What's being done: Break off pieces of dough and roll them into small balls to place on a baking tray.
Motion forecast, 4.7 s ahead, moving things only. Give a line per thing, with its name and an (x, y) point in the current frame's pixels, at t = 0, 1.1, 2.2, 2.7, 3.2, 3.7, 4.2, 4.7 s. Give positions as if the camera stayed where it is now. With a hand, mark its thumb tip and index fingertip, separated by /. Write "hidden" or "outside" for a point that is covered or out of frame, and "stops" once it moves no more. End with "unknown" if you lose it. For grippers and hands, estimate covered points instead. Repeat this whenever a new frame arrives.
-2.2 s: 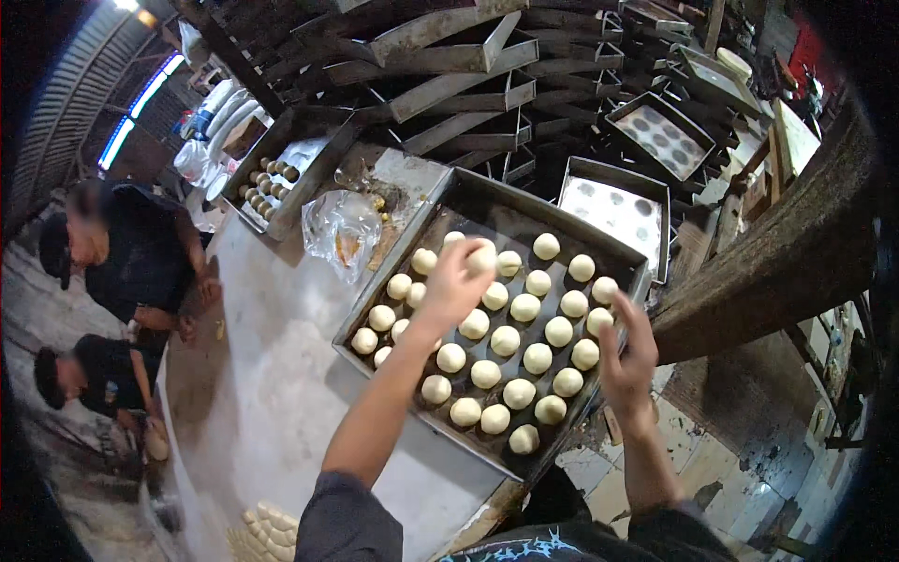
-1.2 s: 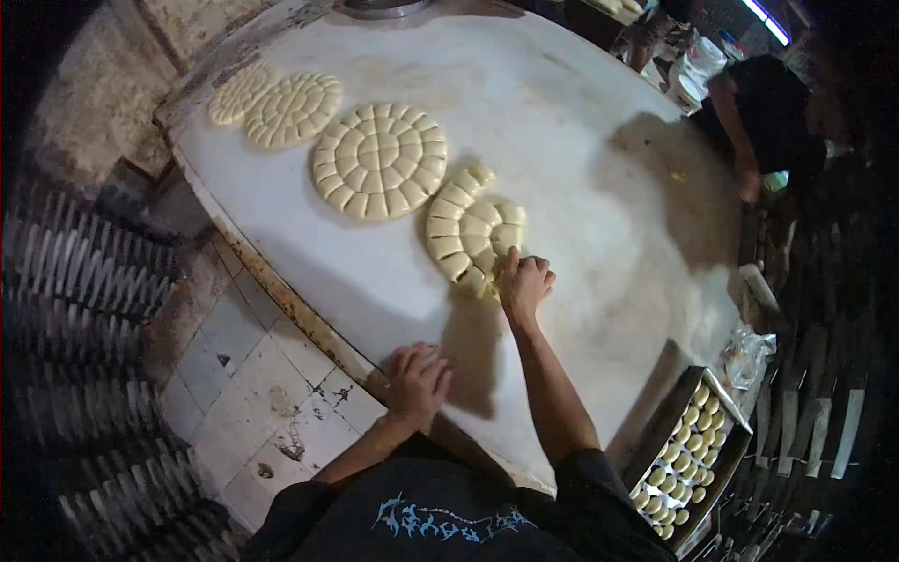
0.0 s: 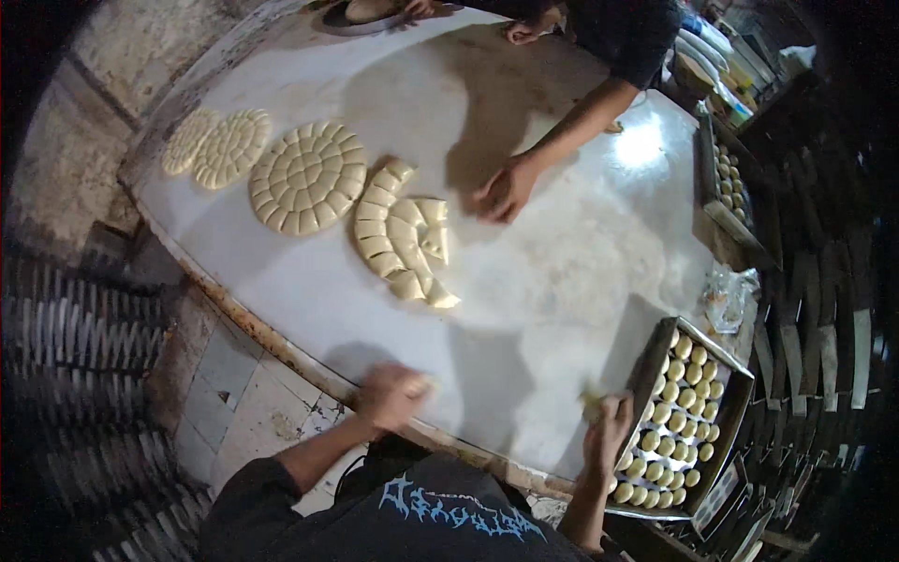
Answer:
partly used scored dough slab: (403, 236) (403, 236) (403, 236) (403, 236) (403, 236) (380, 228) stops
small dough ball: (591, 405) hidden (738, 417) (725, 420) hidden hidden hidden hidden
small dough ball: (420, 384) (427, 350) hidden (741, 396) hidden hidden hidden hidden
left hand: (433, 390)/(423, 382) (443, 359)/(442, 349) (453, 341)/(445, 333) (742, 407)/(749, 386) (471, 352)/(473, 343) (377, 337)/(373, 317) (398, 394)/(390, 378) (422, 372)/(418, 364)
right hand: (597, 394)/(605, 389) (551, 392)/(558, 389) (728, 410)/(733, 412) (667, 536)/(668, 520) (541, 453)/(549, 434) (421, 274)/(440, 269) (548, 431)/(556, 430) (562, 421)/(565, 417)

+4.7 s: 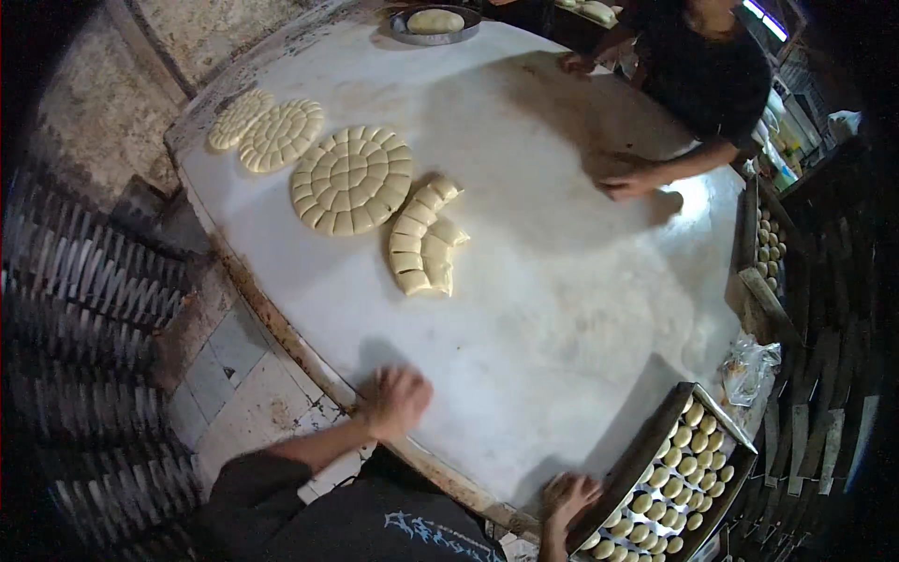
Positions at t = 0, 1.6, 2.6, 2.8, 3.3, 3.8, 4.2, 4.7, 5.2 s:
partly used scored dough slab: (424, 239) (424, 239) (424, 239) (421, 246) (433, 239) (477, 257) (434, 263) stops
small dough ball: hidden hidden hidden hidden hidden hidden (571, 430) (694, 533) (580, 492)
left hand: (437, 394)/(434, 386) (589, 396)/(586, 395) (416, 380)/(408, 351) (406, 379)/(402, 365) (467, 257)/(443, 231) (466, 266)/(441, 236) (570, 344)/(585, 311) (597, 348)/(606, 302) (430, 375)/(419, 365)
right hand: (564, 469)/(568, 465) (665, 449)/(698, 427) (485, 323)/(488, 312) (452, 225)/(464, 227) (469, 228)/(487, 228) (591, 241)/(575, 241) (600, 380)/(584, 377) (695, 509)/(694, 478) (552, 454)/(568, 458)

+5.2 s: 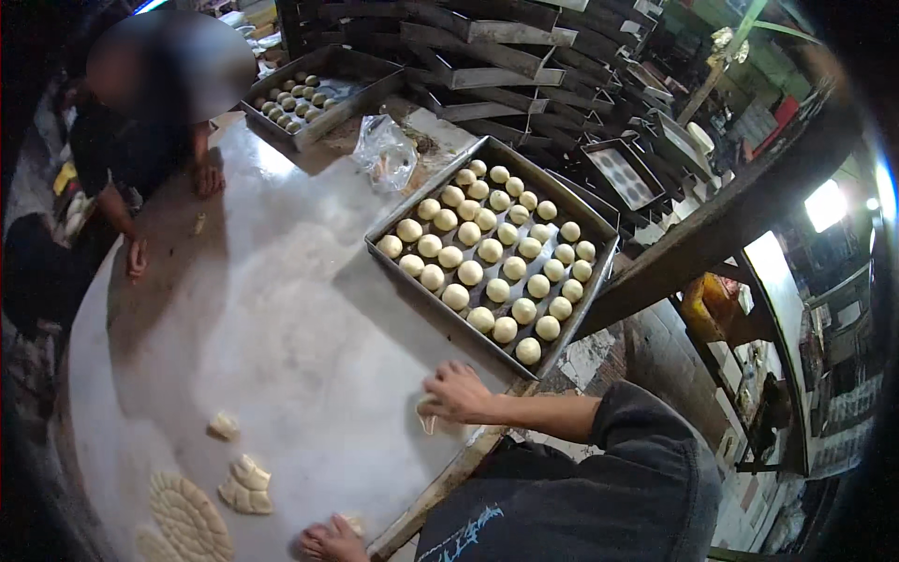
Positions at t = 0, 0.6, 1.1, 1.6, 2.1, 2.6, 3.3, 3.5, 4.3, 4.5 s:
small dough ball: (427, 413) hidden hidden hidden (600, 232) (592, 233) stops
small dough ball: (351, 527) hidden hidden (333, 461) (317, 467) (478, 180) hidden hidden hidden hidden
small dough ball: hidden hidden hidden hidden hidden hidden hidden hidden (331, 510) (423, 549)
left hand: (343, 498)/(335, 506) (338, 448)/(325, 449) (338, 441)/(331, 441) (337, 448)/(333, 451) (323, 457)/(319, 462) (317, 359)/(309, 332) (324, 491)/(298, 496) (276, 492)/(256, 505) (338, 508)/(322, 511) (414, 548)/(411, 541)
right hand: (417, 403)/(428, 381) (381, 398)/(376, 380) (385, 414)/(373, 405) (393, 430)/(391, 414) (590, 229)/(598, 228) (481, 177)/(486, 158) (418, 448)/(388, 449) (307, 411)/(310, 408) (242, 474)/(226, 452) (242, 453)/(234, 438)

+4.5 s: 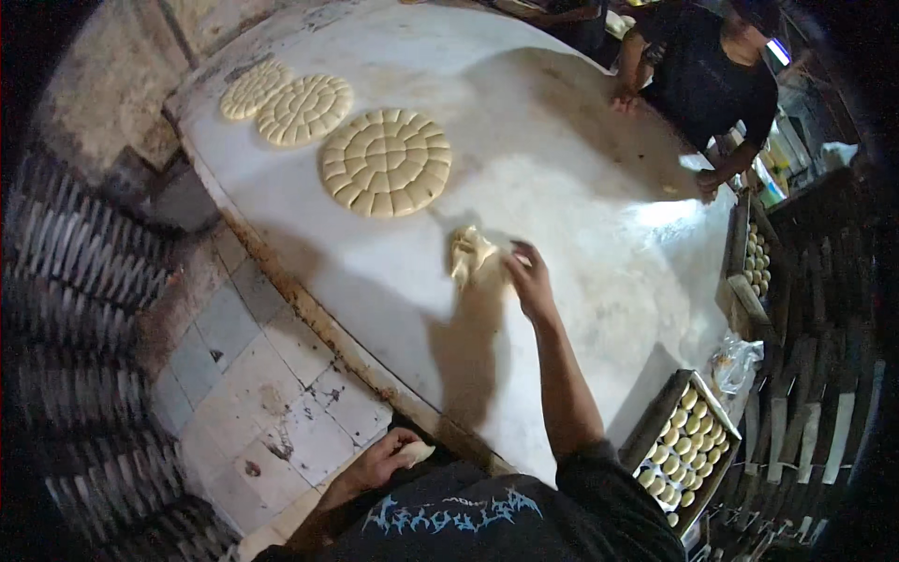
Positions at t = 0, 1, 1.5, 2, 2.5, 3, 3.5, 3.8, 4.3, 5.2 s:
partly used scored dough slab: (471, 256) (471, 256) (471, 256) (471, 256) (471, 256) (471, 256) (471, 256) (471, 256) (471, 256) (428, 389)
small dough ball: (416, 452) hidden hidden (466, 351) (546, 404) (618, 448) (675, 480) (736, 543) hidden hidden
left hand: (419, 445)/(420, 438) (503, 389)/(501, 381) (497, 384)/(494, 380) (481, 350)/(478, 346) (485, 305)/(477, 302) (499, 374)/(491, 373) (524, 358)/(517, 349) (473, 372)/(472, 351) (473, 345)/(464, 319) (419, 365)/(424, 355)
right hand: (504, 258)/(512, 246) (516, 398)/(525, 387) (537, 410)/(545, 399) (538, 416)/(548, 414) (564, 472)/(573, 461) (656, 485)/(665, 481) (672, 478)/(684, 471) (742, 520)/(746, 532) (573, 438)/(590, 427) (477, 432)/(478, 419)

